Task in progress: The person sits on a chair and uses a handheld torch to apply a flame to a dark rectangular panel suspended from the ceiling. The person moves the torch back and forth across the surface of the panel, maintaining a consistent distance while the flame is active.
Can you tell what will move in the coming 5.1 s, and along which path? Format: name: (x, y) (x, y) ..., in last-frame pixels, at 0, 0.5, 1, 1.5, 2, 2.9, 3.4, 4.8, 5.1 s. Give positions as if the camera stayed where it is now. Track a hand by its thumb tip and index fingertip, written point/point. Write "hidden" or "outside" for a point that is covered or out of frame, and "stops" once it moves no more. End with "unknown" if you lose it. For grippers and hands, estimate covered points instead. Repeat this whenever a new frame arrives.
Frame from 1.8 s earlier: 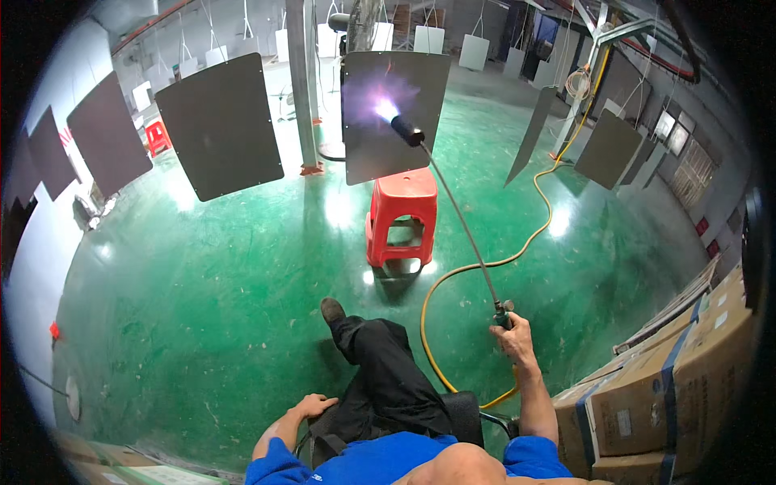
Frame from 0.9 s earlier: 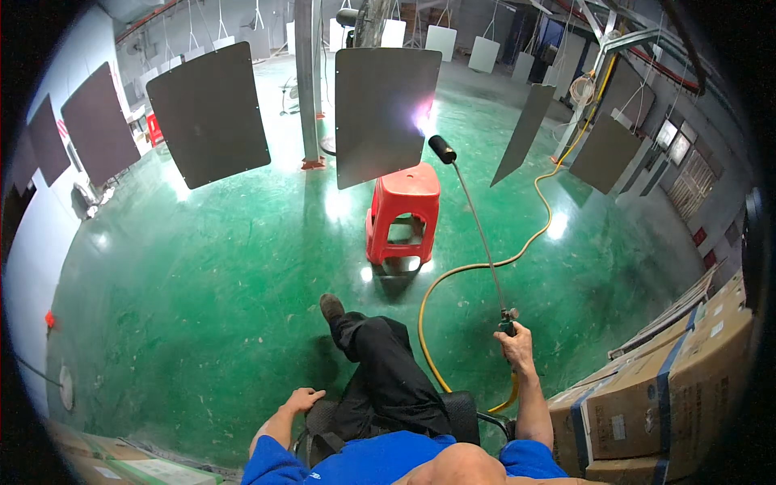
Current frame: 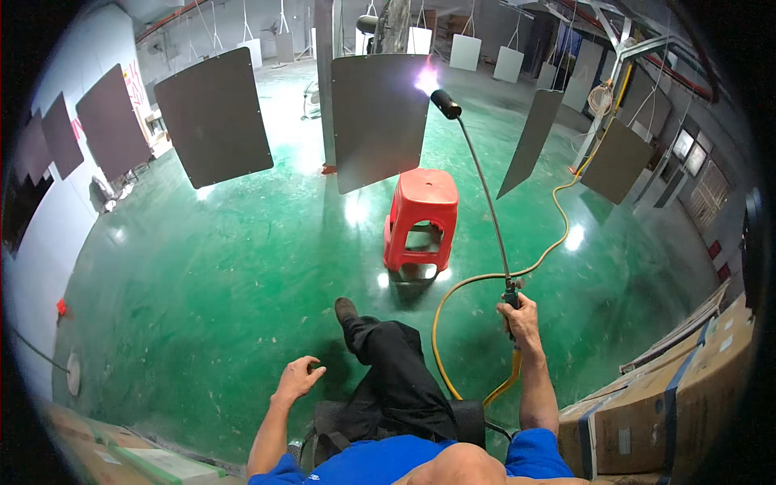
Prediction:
long-wand gas torch: (492, 211) (446, 202) (411, 236) (407, 263) (440, 263) (537, 226) (519, 242) (508, 247) (515, 231)
left hand: (324, 370)/(316, 363) (348, 395)/(341, 384) (344, 385)/(339, 376) (333, 388)/(327, 388) (326, 390)/(321, 393) (325, 388)/(319, 391) (324, 390)/(319, 392) (356, 396)/(349, 395) (356, 397)/(349, 398)
right hand: (499, 305)/(503, 299) (474, 316)/(477, 310) (463, 336)/(469, 333) (464, 348)/(473, 344) (478, 351)/(487, 350) (530, 341)/(533, 335) (526, 356)/(529, 351) (520, 369)/(525, 368) (518, 363)/(522, 359)

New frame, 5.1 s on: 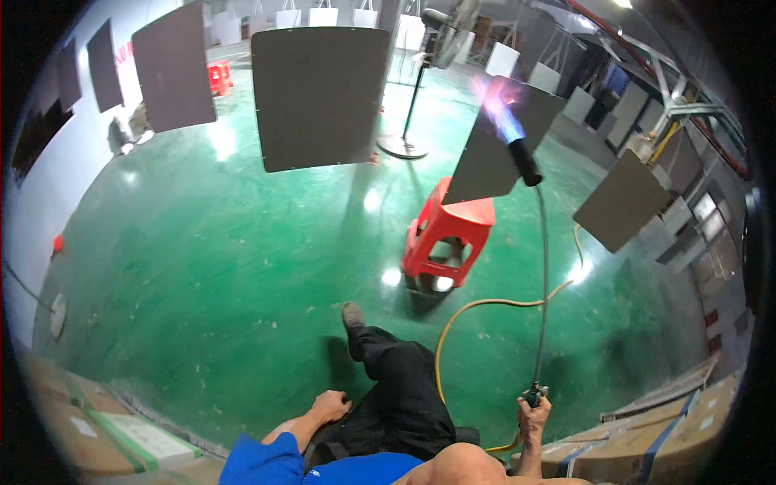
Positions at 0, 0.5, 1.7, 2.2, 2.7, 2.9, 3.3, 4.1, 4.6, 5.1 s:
long-wand gas torch: (546, 269) (516, 270) (531, 265) (501, 255) (491, 300) (501, 288) (524, 248) (459, 266) (468, 290) (503, 246)
right hand: (519, 398)/(524, 395) (511, 391)/(515, 387) (518, 375)/(521, 375) (505, 379)/(509, 376) (499, 398)/(503, 397) (503, 386)/(508, 386) (514, 358)/(517, 355) (493, 385)/(496, 380) (493, 386)/(499, 385) (507, 357)/(508, 355)

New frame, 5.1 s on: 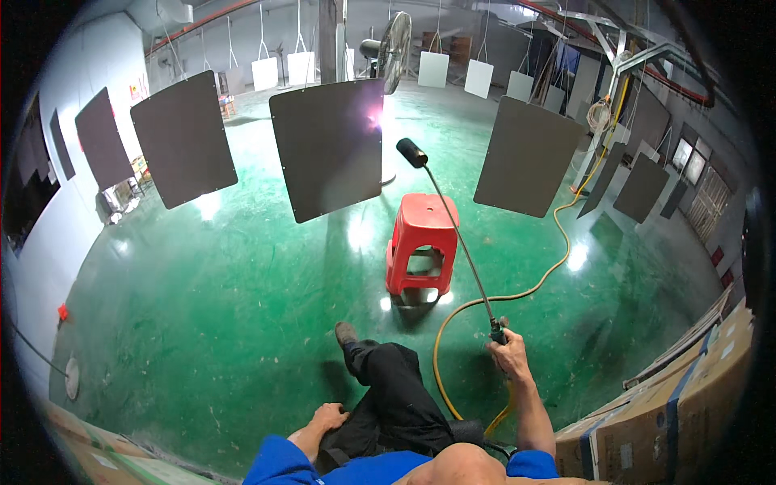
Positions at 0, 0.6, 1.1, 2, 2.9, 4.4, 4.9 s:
long-wand gas torch: (461, 240) (430, 229) (533, 234) (521, 229) (493, 289) (498, 228) (535, 236)
left hand: (349, 414)/(342, 408) (321, 400)/(317, 400) (315, 405)/(312, 409) stops
right hand: (490, 344)/(492, 342) (473, 344)/(478, 342) (520, 342)/(524, 342) (518, 342)/(523, 341) (504, 373)/(510, 375) (508, 347)/(516, 350) (525, 345)/(531, 346)

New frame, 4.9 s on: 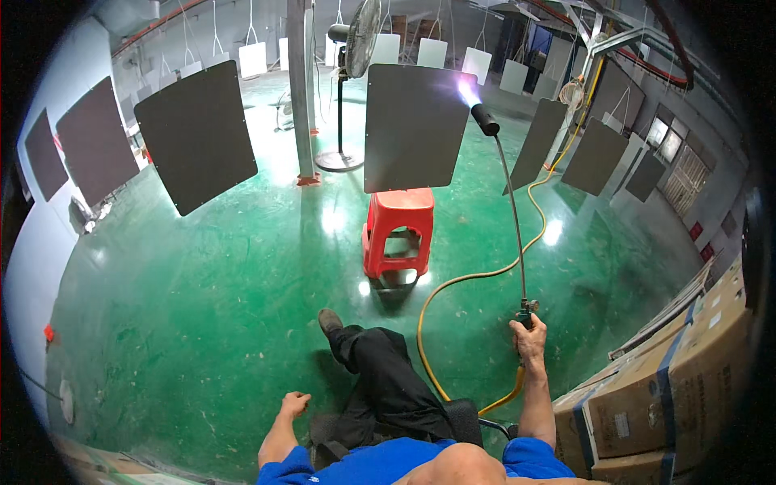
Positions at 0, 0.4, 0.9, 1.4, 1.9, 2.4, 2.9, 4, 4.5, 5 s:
long-wand gas torch: (515, 213) (502, 234) (474, 263) (445, 255) (459, 219) (413, 234) (425, 272) (443, 206) (503, 210) (505, 233)
right hand: (512, 322)/(518, 322) (510, 336)/(515, 335) (494, 353)/(501, 355) (479, 352)/(487, 353) (480, 334)/(485, 329) (458, 340)/(465, 338) (467, 356)/(474, 351) (473, 324)/(478, 324) (502, 327)/(506, 322) (506, 341)/(509, 337)

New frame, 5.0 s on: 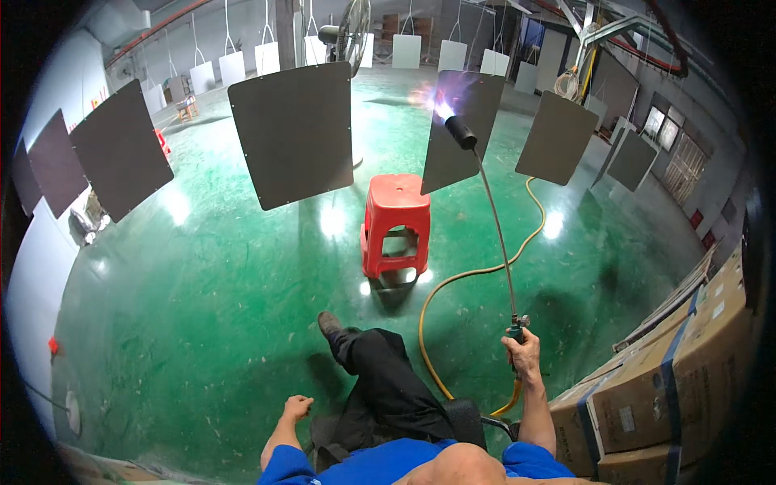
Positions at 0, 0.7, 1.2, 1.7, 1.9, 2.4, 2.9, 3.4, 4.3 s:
long-wand gas torch: (500, 228) (474, 274) (490, 269) (501, 248) (508, 223) (499, 209) (492, 207) (489, 226) (452, 224)
left hand: (312, 400)/(310, 402) (313, 400)/(310, 404) (310, 399)/(307, 402) (313, 381)/(308, 377) (325, 391)/(319, 384) (323, 398)/(316, 390) (326, 398)/(318, 390) (335, 409)/(328, 400) (334, 407)/(326, 397)
right hand: (505, 338)/(508, 334) (499, 366)/(502, 364) (502, 350)/(505, 349) (508, 331)/(511, 329) (514, 315)/(516, 313) (508, 321)/(510, 315) (506, 319)/(509, 313) (505, 327)/(508, 323) (485, 334)/(489, 329)

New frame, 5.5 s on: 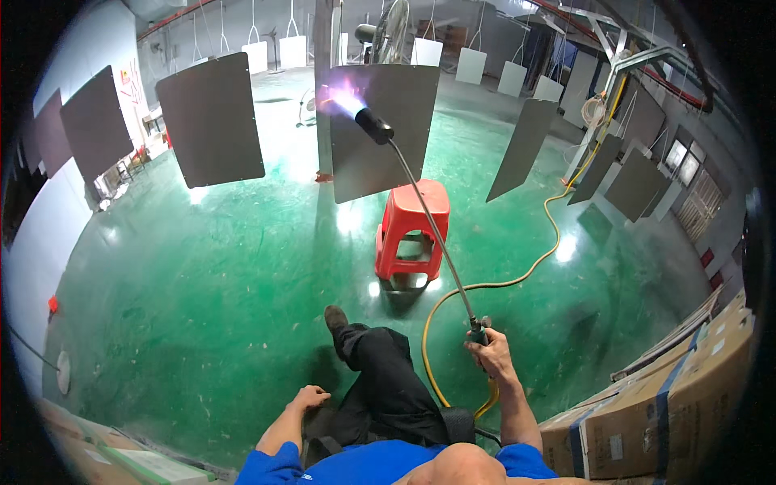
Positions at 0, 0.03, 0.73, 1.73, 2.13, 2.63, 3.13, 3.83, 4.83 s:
long-wand gas torch: (433, 222) (434, 226) (446, 268) (544, 251) (557, 269) (559, 283) (543, 281) (515, 244) (498, 246)
dark rectangular panel: (382, 131) (382, 131) (382, 131) (382, 131) (382, 131) (366, 112) (338, 110) (314, 118) (314, 118)
left hand: (330, 395)/(324, 394) (330, 396)/(324, 396) (333, 405)/(326, 403) (427, 305)/(426, 292) (357, 209)/(356, 195) (370, 162)/(370, 161) (350, 161)/(349, 163) (419, 308)/(426, 303) (439, 378)/(439, 367)
right hand: (468, 343)/(470, 337) (467, 345)/(470, 339) (476, 362)/(481, 361) (522, 371)/(526, 368) (524, 377)/(528, 374) (517, 382)/(524, 380) (508, 384)/(514, 382) (503, 366)/(507, 362) (500, 367)/(504, 361)

